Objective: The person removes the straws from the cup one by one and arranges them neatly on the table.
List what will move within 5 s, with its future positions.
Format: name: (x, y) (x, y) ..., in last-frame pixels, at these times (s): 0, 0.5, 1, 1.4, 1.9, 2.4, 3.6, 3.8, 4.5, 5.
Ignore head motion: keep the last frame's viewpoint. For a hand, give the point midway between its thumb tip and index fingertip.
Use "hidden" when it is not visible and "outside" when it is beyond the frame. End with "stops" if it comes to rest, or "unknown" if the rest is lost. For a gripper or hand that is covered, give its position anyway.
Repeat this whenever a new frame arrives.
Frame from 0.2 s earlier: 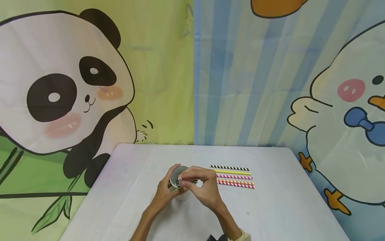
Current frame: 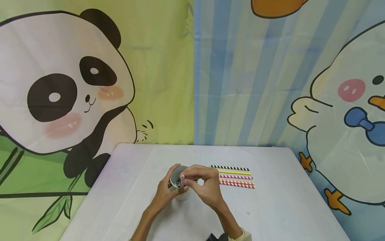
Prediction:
lilac straw: (182, 181) (186, 179) (193, 177) (200, 179) (206, 185) (213, 187) (226, 188) (229, 188) (233, 189) (234, 191)
right hand: (180, 180) (186, 174) (196, 168) (204, 168) (209, 170) (214, 171) (210, 182) (209, 184) (213, 188) (214, 188)

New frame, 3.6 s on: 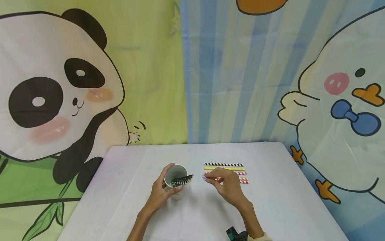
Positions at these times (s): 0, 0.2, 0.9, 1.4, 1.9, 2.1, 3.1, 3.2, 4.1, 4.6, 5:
lilac straw: (220, 185) (223, 185) (227, 185) (229, 187) (228, 187) (227, 186) stops

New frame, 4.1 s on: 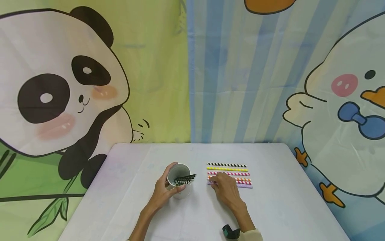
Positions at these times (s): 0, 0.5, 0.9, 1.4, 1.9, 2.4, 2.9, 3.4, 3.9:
right hand: (209, 184) (210, 184) (207, 178) (203, 170) (187, 179) (176, 185) (174, 187) stops

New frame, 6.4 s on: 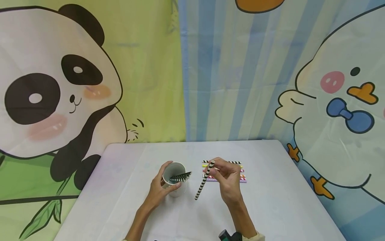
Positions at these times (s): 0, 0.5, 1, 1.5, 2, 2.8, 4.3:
thick black-and-white striped straw: (204, 181) (211, 180) (214, 181) (216, 182) (220, 183) (225, 185) (225, 186)
right hand: (207, 168) (209, 168) (208, 169) (203, 175) (201, 181) (206, 185) (206, 185)

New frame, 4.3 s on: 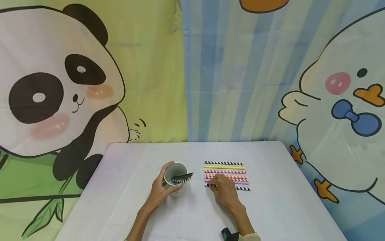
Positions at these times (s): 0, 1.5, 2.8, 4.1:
thin black-and-white striped straw: hidden (182, 181) (182, 180) (190, 176)
right hand: (208, 187) (196, 179) (184, 181) (200, 173)

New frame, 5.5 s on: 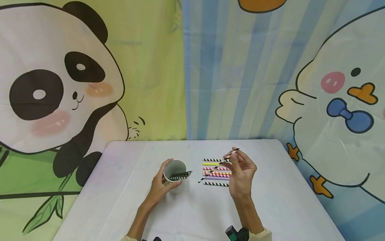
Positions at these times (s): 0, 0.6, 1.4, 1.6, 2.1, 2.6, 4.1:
thin black-and-white striped straw: (218, 166) (236, 164) (252, 159) (253, 160) (257, 158) (260, 159) (262, 163)
right hand: (230, 152) (245, 149) (253, 146) (251, 148) (248, 151) (245, 155) (246, 162)

